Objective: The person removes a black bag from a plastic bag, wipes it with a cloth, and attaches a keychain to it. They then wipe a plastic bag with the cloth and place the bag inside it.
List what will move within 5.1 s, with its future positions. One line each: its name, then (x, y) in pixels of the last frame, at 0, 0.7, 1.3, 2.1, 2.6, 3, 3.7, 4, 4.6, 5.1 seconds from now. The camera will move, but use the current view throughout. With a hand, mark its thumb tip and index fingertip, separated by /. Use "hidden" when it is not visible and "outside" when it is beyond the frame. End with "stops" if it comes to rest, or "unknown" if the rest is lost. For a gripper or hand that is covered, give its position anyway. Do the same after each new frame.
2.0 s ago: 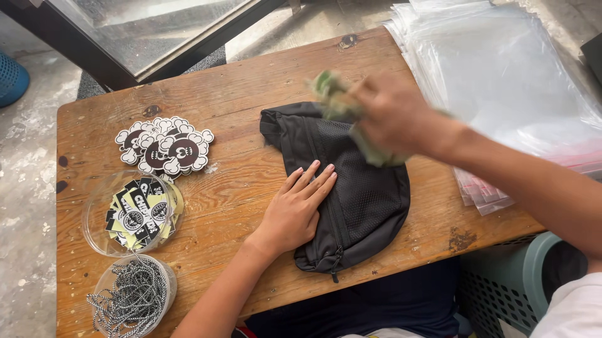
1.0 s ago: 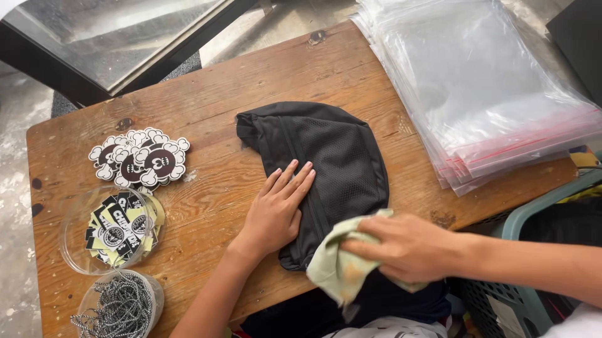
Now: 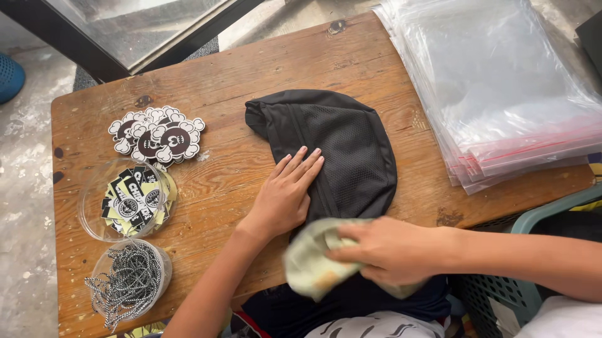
black waist bag: (329, 164) (325, 164) (328, 157) (325, 163) (326, 168) (319, 165) (313, 120) (325, 150) (329, 166) (329, 159)
green cloth: (325, 257) (468, 190) (395, 211) (428, 262) (284, 158) (350, 225) (398, 68) (370, 85) (278, 102) (338, 223)
left hand: (301, 195)/(322, 159) (391, 180)/(373, 182) (374, 166)/(371, 177) (392, 183)/(382, 183) (278, 164)/(279, 140) (275, 165)/(284, 147) (241, 190)/(290, 154) (279, 157)/(282, 148) (285, 163)/(283, 147) (288, 161)/(281, 147)
right hand: (364, 262)/(330, 252) (470, 182)/(472, 165) (393, 205)/(385, 181) (425, 243)/(409, 244) (302, 157)/(286, 142) (366, 209)/(337, 204) (404, 94)/(414, 100) (366, 86)/(358, 79) (295, 122)/(283, 100) (359, 223)/(355, 223)

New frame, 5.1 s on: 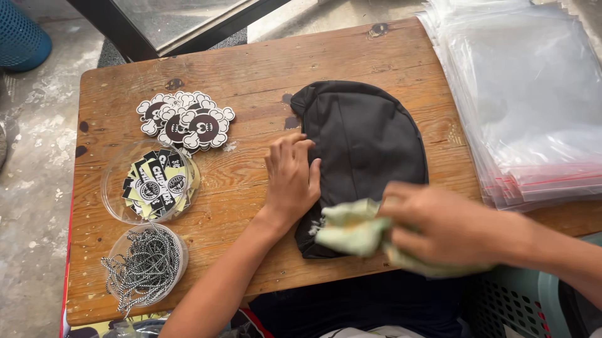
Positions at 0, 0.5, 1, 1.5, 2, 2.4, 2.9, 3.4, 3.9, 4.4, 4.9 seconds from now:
black waist bag: (360, 164) (360, 172) (358, 169) (360, 169) (364, 176) (363, 174) (366, 167) (365, 167) (366, 172) (357, 172) (365, 175)
green cloth: (367, 233) (338, 126) (367, 100) (379, 217) (353, 164) (328, 137) (347, 219) (330, 210) (356, 112) (405, 178) (398, 185)
left hand: (317, 162)/(311, 147) (348, 190)/(341, 168) (346, 186)/(347, 156) (348, 191)/(354, 162) (332, 194)/(347, 157) (327, 193)/(318, 140) (324, 182)/(323, 145) (321, 183)/(325, 147) (355, 203)/(361, 164) (354, 201)/(360, 164) (357, 202)/(365, 166)
right hand: (391, 235)/(385, 235) (333, 158)/(317, 132) (379, 98)/(368, 84) (396, 202)/(382, 193) (369, 175)/(358, 164) (340, 152)/(329, 143) (365, 253)/(345, 239) (349, 230)/(333, 208) (365, 120)/(352, 103) (422, 206)/(416, 179) (411, 223)/(398, 207)

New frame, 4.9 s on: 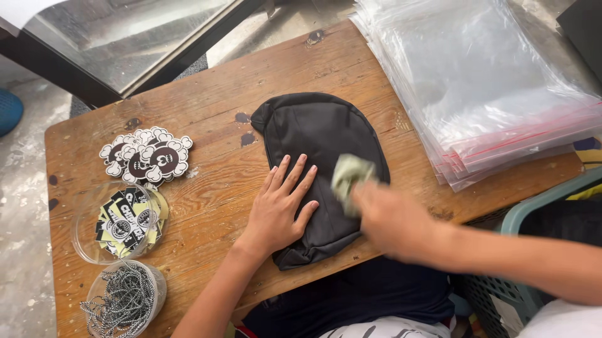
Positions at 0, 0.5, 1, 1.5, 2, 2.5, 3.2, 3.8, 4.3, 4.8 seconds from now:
black waist bag: (323, 177) (326, 172) (325, 172) (331, 174) (331, 167) (331, 168) (331, 151) (316, 175) (320, 177) (320, 177)
green cloth: (352, 180) (325, 221) (278, 183) (295, 219) (309, 190) (294, 204) (334, 123) (470, 71) (487, 85) (487, 85)
left hand: (316, 203)/(316, 168) (314, 202)/(318, 168) (226, 167)/(232, 144) (275, 184)/(290, 163) (284, 192)/(298, 170) (244, 183)/(278, 151) (223, 212)/(233, 172) (328, 216)/(338, 189) (211, 247)/(209, 232) (40, 297)/(71, 271)
right hand: (370, 214)/(356, 201) (347, 252)/(324, 235) (280, 205)/(295, 175) (326, 250)/(315, 238) (332, 195)/(325, 187) (297, 201)/(316, 183) (338, 134)/(330, 143) (461, 65)/(471, 54) (342, 136)/(341, 99) (154, 273)/(141, 266)

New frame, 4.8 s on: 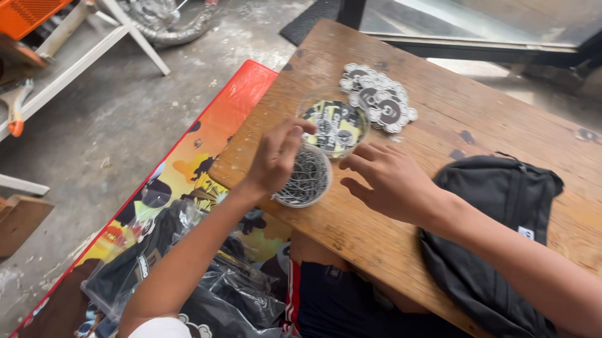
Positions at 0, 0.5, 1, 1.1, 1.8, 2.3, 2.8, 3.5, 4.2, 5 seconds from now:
skull and crossbones keychain tag: (388, 111) (388, 111) (388, 111) (388, 111) (438, 133) (557, 235) (532, 259) (531, 276) (535, 279) (541, 277)
silver ball chain: hidden (321, 148) (395, 95) (401, 100) (456, 148) outside hidden hidden hidden (559, 276)
left hand: (296, 128)/(316, 129) (296, 119)/(316, 123) (349, 112)/(355, 117) (363, 118)/(368, 117) (430, 146)/(403, 122) (573, 235)/(556, 225) (541, 255)/(561, 234) (540, 271)/(557, 255) (545, 277)/(566, 262) (551, 272)/(589, 255)
right hand: (344, 182)/(343, 169) (327, 150)/(321, 145) (405, 88)/(403, 80) (385, 113)/(406, 93) (428, 158)/(465, 115) outside outside (556, 274)/(539, 273) (548, 276)/(534, 271) (562, 289)/(559, 270)

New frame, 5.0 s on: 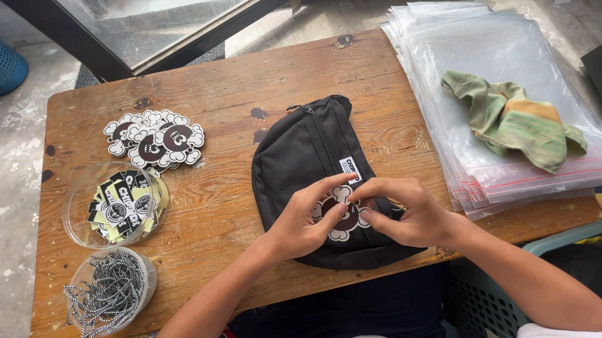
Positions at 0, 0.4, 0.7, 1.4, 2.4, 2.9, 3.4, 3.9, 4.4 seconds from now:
skull and crossbones keychain tag: (342, 214) (337, 221) (342, 227) (356, 218) (351, 214) (344, 208) (343, 209) (352, 209) (349, 208)
silver ball chain: (356, 201) (365, 202) (383, 214) (386, 206) (399, 208) (399, 218) (399, 222) (404, 216) (397, 211)
left hand: (345, 205)/(356, 171) (341, 211)/(355, 182) (347, 222)/(364, 198) (373, 200)/(380, 183) (398, 211)/(399, 207) (395, 214)/(393, 217) (395, 215)/(396, 218) (394, 211)/(412, 211) (383, 205)/(397, 209)
right hand: (365, 209)/(350, 197) (378, 183)/(373, 189) (410, 198)/(408, 200) (404, 199)/(400, 195) (406, 207)/(403, 211) (406, 234)/(409, 230) (402, 234)/(405, 232) (414, 206)/(408, 206) (420, 204)/(414, 204)

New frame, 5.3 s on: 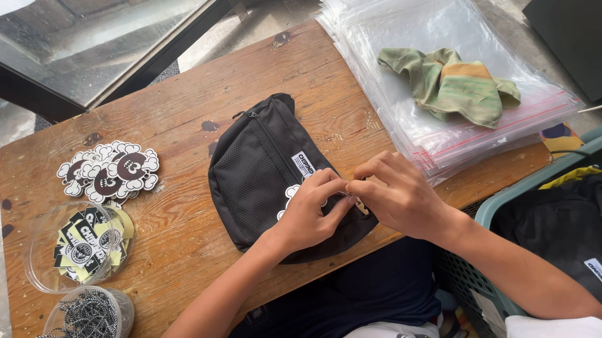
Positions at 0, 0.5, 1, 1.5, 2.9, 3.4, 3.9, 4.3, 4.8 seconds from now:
skull and crossbones keychain tag: (301, 204) (303, 204) (312, 211) (311, 216) (315, 201) (319, 199) (318, 199) (317, 199) (316, 206)
silver ball chain: (350, 194) (343, 200) (337, 206) hidden (343, 189) (344, 191) (342, 193) stops
left hand: (353, 198)/(357, 195) (355, 195)/(356, 197) (313, 170)/(338, 166) (301, 178)/(328, 166) (332, 185)/(333, 183) (340, 185)/(342, 188) (337, 185)/(340, 189) (340, 185)/(340, 190) (338, 191)/(337, 200)
right hand: (357, 187)/(346, 189) (360, 204)/(366, 209) (366, 192)/(370, 205) (311, 214)/(331, 204) (356, 174)/(349, 155) (345, 181)/(337, 177) (347, 185)/(338, 185) (347, 185)/(338, 185) (345, 187)/(336, 192)

